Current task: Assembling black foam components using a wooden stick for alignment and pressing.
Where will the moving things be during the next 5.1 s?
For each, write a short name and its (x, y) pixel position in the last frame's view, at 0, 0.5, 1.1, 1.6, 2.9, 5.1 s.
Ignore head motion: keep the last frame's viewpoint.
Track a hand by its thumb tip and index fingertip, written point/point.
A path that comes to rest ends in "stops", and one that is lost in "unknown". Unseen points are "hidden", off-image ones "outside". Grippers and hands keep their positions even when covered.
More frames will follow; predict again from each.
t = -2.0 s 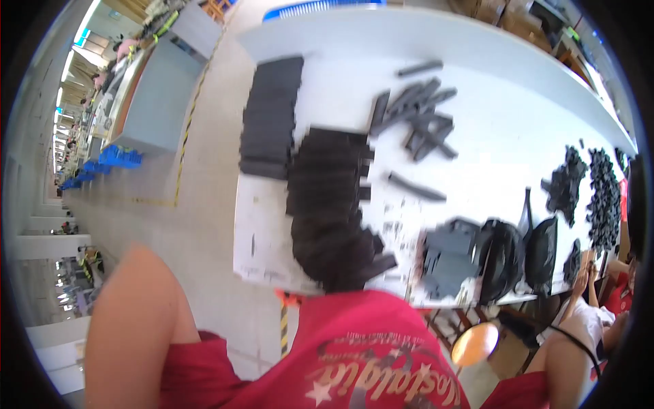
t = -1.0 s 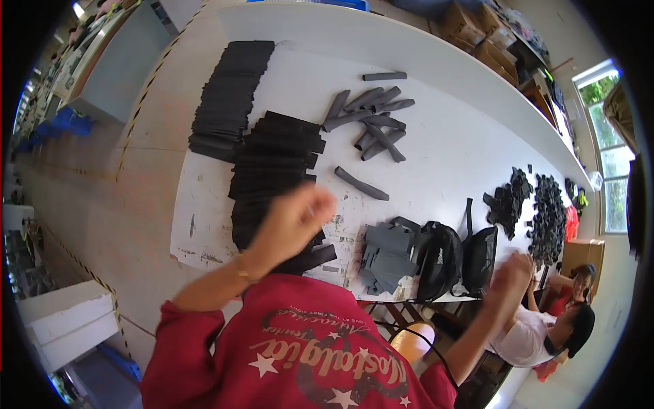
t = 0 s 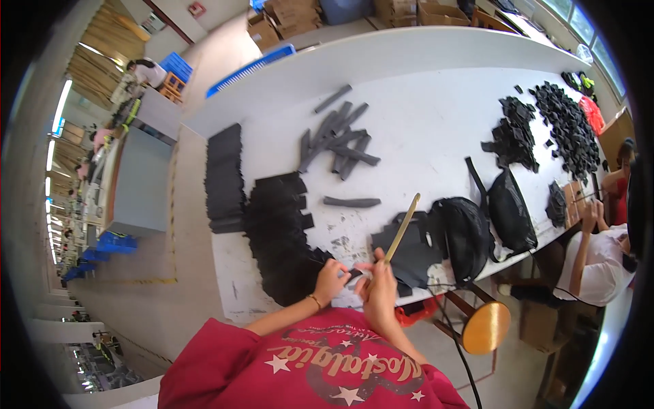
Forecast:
wooden stick: (401, 233) (470, 262) (423, 303) hidden (325, 225) (332, 256)
black-gray fabric sleeve: (350, 275) (342, 278) (325, 281) (285, 252) (278, 210) (300, 228)
left hand: (349, 275)/(345, 272) (342, 278)/(339, 274) (328, 281)/(327, 276) (291, 238)/(291, 234) (264, 202)/(270, 195) (283, 216)/(301, 224)
right hand: (383, 262)/(376, 253) (451, 290)/(447, 302) (350, 347)/(350, 349) unknown

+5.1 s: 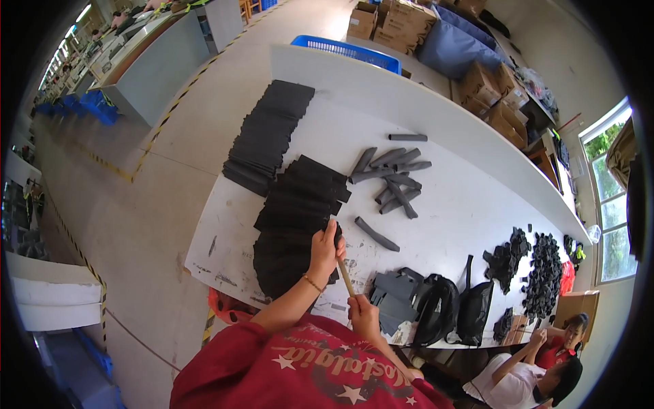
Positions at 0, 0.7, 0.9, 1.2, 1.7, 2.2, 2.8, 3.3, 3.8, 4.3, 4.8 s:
wooden stick: (345, 276) (356, 270) (347, 269) (363, 293) (358, 207) (469, 143) (381, 243) (369, 268) (369, 266) (362, 265) (313, 223)
black-gray fabric sleeve: (336, 237) (352, 242) (339, 227) (307, 212) (353, 242) (420, 151) (339, 152) stops
black-gray fabric sleeve: hidden hidden hidden hidden hidden hidden (320, 267) (321, 262) (325, 259) (339, 264) (319, 239)
left hand: (331, 219)/(341, 235) (351, 220)/(356, 227) (336, 205)/(340, 215) (285, 163)/(296, 171) (356, 216)/(359, 215) (337, 288)/(333, 297) (321, 272)/(318, 270) (318, 261)/(316, 257) (320, 259)/(319, 256) (342, 261)/(341, 259) (312, 232)/(321, 232)
right hand: (351, 299)/(352, 304) (357, 279)/(356, 284) (350, 289)/(353, 295) (369, 326)/(372, 329) (366, 243)/(368, 243) (450, 144)/(444, 147) (409, 264)/(406, 258) (407, 280)/(403, 275) (413, 276)/(408, 271) (382, 273)/(376, 263) (331, 272)/(333, 259)

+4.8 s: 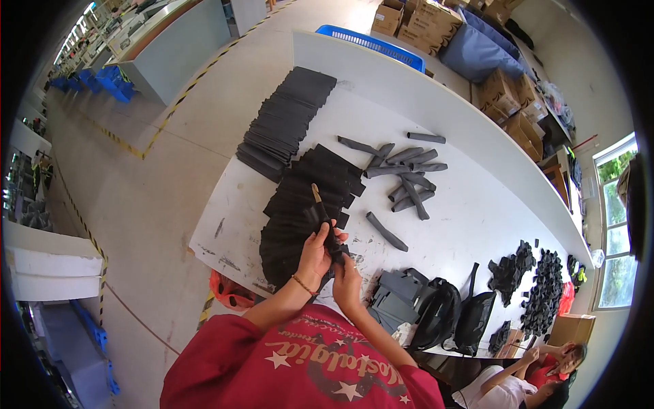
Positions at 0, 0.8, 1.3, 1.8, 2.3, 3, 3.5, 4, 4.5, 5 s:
wooden stick: (325, 215) (352, 272) (354, 274) (356, 272) (359, 311) (390, 259) (401, 225) (378, 214) (367, 237) (375, 208)
black-gray fabric sleeve: (329, 231) (342, 236) (348, 232) (342, 220) (340, 255) (357, 289) (370, 262) (368, 226) (336, 213) (359, 213)
left hand: (324, 223)/(333, 224) (325, 218)/(348, 225) (351, 210)/(355, 225) (334, 193)/(349, 203) (332, 192)/(340, 198) (330, 205)/(334, 209) (368, 249)/(368, 255) (366, 222)/(367, 228) (332, 208)/(335, 210) (354, 204)/(355, 203)
right hand: (338, 266)/(342, 253) (356, 291)/(353, 288) (359, 303)/(355, 305) (369, 314)/(365, 316) (368, 331)/(364, 335) (377, 287)/(382, 290) (381, 256)/(383, 260) (370, 250)/(374, 248) (363, 279)/(365, 279) (372, 238)/(377, 237)

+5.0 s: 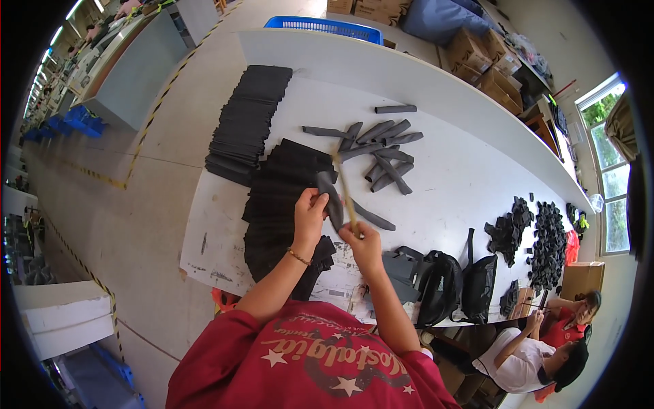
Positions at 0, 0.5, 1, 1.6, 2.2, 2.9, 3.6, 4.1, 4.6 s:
wooden stick: (346, 194) (355, 192) (362, 182) (400, 157) (375, 167) (443, 169) (375, 224) (364, 251) (352, 262)
black-gray fabric sleeve: (324, 131) (324, 131) (324, 131) (324, 131) (322, 135) (418, 180) (384, 191) stops
black-gray fabric sleeve: (331, 202) (324, 201) (336, 208) (363, 193) stops
black-gray fabric sleeve: hidden hidden hidden hidden hidden hidden (320, 245) (315, 247) (336, 257)
left hand: (325, 194)/(326, 193) (316, 191)/(321, 186) (318, 191)/(327, 189) (345, 207)/(344, 208) (304, 133)/(304, 130) (351, 226)/(349, 222) (328, 262)/(322, 253) (318, 253)/(312, 247) (354, 256)/(354, 246)
right hand: (349, 226)/(355, 224) (345, 233)/(345, 233) (342, 225)/(348, 215) (376, 198)/(377, 192) (376, 196)/(375, 195) (413, 177)/(411, 181) (393, 253)/(392, 251) (406, 265)/(404, 260) (361, 264)/(358, 258)

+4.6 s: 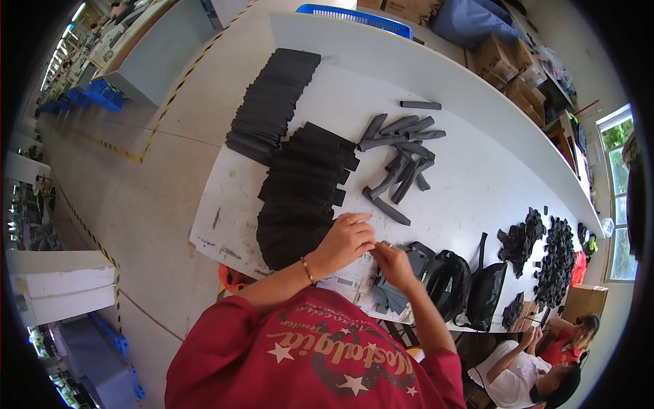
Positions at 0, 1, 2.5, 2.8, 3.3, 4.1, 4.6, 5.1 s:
wooden stick: (366, 251) (342, 267) (436, 144) (422, 133) (381, 233) (320, 203) (346, 258) (350, 260)
black-gray fabric sleeve: (353, 240) (321, 216) (386, 209) (414, 125) stops
black-gray fabric sleeve: hidden hidden hidden (336, 231) (333, 227) (328, 217) (333, 224) (343, 217)
left hand: (369, 244)/(371, 234) (307, 172)/(314, 175) (375, 242)/(376, 257) (345, 240)/(336, 237) (333, 237)/(327, 233) (330, 210)/(338, 206) (331, 198)/(337, 201) (288, 184)/(298, 185)
right hand: (375, 254)/(372, 248) (360, 291)/(357, 288) (406, 185)/(404, 195) (420, 171)/(426, 165) (426, 248)/(423, 242) (351, 253)/(350, 242) (352, 270)/(350, 264) (368, 297)/(364, 292)

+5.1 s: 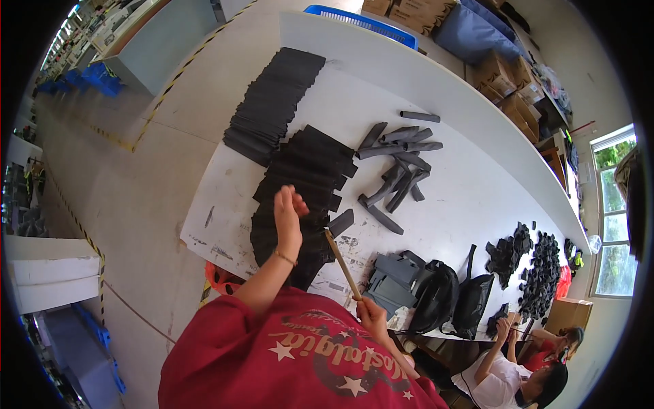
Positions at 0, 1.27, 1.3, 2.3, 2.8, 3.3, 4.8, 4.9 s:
wooden stick: (343, 266) (441, 186) (443, 184) (463, 165) (371, 222) (352, 225) hidden (341, 175)
black-gray fabric sleeve: (340, 223) (393, 221) (393, 222) (408, 196) (422, 156) stops
black-gray fabric sleeve: hidden hidden hidden hidden (320, 244) (323, 246) (349, 221) (347, 217)
left hand: (288, 187)/(298, 188) (375, 248)/(374, 257) (376, 252)/(372, 265) (376, 269)/(374, 278) (318, 244)/(319, 237) (329, 243)/(329, 239) (355, 229)/(360, 227) (350, 236)/(357, 231)
right hand: (360, 303)/(356, 298) (399, 221)/(397, 229) (404, 217)/(402, 224) (426, 193)/(417, 195) (394, 254)/(391, 252) (349, 266)/(355, 259) (371, 261)/(372, 251) (366, 253)/(367, 247)

